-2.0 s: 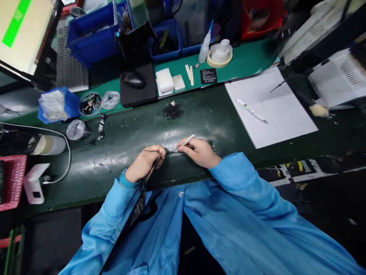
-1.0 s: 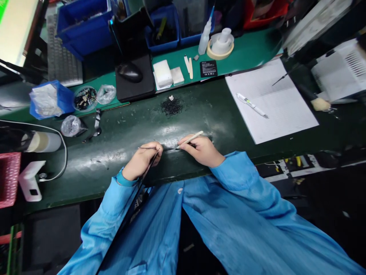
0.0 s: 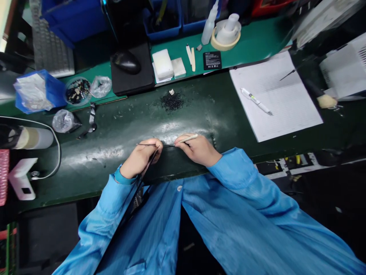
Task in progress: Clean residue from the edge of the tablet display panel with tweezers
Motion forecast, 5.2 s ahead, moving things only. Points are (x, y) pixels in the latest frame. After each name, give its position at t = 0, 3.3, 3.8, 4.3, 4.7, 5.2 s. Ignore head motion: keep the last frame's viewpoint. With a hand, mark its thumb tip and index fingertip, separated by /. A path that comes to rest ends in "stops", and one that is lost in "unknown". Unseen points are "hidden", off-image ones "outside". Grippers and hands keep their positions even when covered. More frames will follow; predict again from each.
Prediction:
tablet display panel: (132, 201) (120, 164) (119, 161) (118, 157) (109, 159) (109, 158)
pale wooden stick: (187, 139) (206, 105) stops
metal tweezers: (169, 145) (132, 115) (176, 96) (151, 127) (141, 136) (148, 133)
right hand: (177, 144)/(172, 147) (142, 115)/(140, 122) (178, 89)/(176, 96) (154, 129)/(149, 124) (137, 148)/(147, 154) (138, 153)/(148, 153)

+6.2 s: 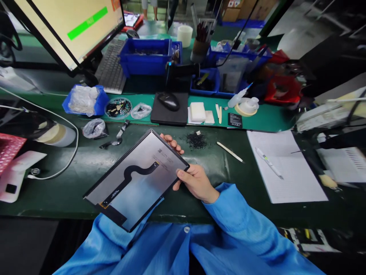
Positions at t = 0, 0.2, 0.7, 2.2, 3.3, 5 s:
tablet display panel: (137, 180) (137, 176) (138, 177) (131, 167) (137, 169) (134, 166)
right hand: (177, 172)/(173, 183) (179, 170)/(173, 182) (179, 171)/(174, 179) (171, 180)/(173, 187) (175, 177)/(176, 181) (175, 175)/(172, 176)

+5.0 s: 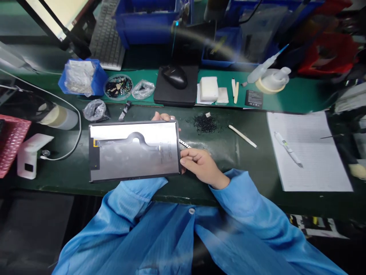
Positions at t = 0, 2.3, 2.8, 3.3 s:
right hand: (179, 160)/(176, 161) (178, 156)/(180, 151) (180, 155)/(182, 153) (183, 155)/(181, 163)

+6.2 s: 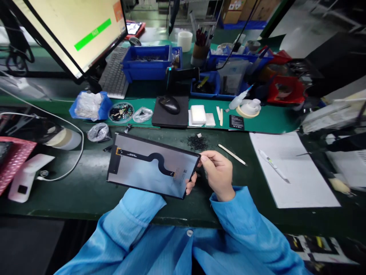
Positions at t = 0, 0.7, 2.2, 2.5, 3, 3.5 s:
tablet display panel: (153, 165) (158, 165) (168, 187) (163, 192) (161, 203) (168, 197)
left hand: (175, 157)/(198, 170) (187, 165)/(195, 181) (148, 138)/(159, 144) (141, 141)/(154, 152) (155, 145)/(166, 163) (167, 146)/(176, 165)
right hand: (200, 156)/(199, 157) (201, 158)/(199, 157) (186, 175)/(184, 180) (182, 178)/(180, 184) (191, 168)/(185, 167) (194, 160)/(192, 166)

